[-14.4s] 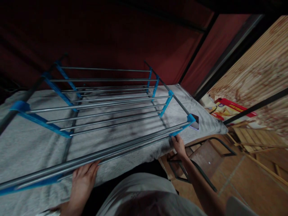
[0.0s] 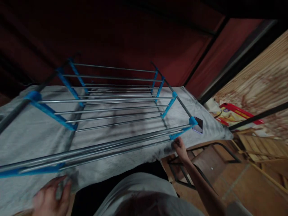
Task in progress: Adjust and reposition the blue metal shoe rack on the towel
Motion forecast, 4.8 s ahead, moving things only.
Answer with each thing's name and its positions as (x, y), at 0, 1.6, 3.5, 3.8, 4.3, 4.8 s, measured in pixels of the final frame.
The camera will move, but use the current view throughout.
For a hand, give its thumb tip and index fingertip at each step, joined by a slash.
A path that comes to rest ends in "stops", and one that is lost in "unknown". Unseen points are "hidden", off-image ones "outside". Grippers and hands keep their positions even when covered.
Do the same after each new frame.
right hand: (174, 144)/(174, 140) (175, 138)/(172, 136) (175, 138)/(172, 135) (175, 140)/(174, 134) (176, 140)/(176, 132) (176, 140)/(176, 132)

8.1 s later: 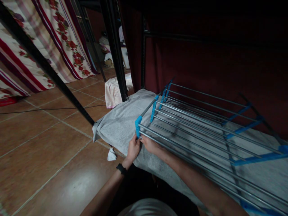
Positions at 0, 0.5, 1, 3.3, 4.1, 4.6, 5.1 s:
blue and silver metal shoe rack: (198, 131) (198, 132) (198, 133) (195, 131) (195, 131) (197, 129) (183, 123)
left hand: (140, 139)/(142, 135) (140, 140)/(142, 137) (140, 140)/(142, 138) (138, 142)/(136, 142) stops
right hand: (140, 140)/(137, 137) (141, 140)/(139, 136) (140, 140)/(139, 136) (242, 207)/(244, 206) (242, 203)/(249, 213) (244, 199)/(243, 201) (241, 202)/(240, 194)

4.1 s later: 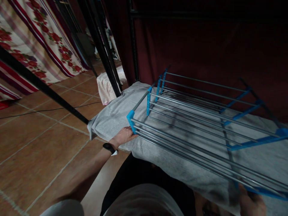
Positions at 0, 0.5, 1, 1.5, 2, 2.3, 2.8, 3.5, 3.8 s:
blue and silver metal shoe rack: (191, 122) (193, 120) (180, 114) (184, 117) (187, 117) stops
right hand: (237, 186)/(243, 194) (239, 182)/(238, 183) (236, 185)/(235, 178) (236, 184)/(234, 176) (235, 185)/(233, 177) (235, 184)/(233, 177) (236, 183)/(234, 179) stops

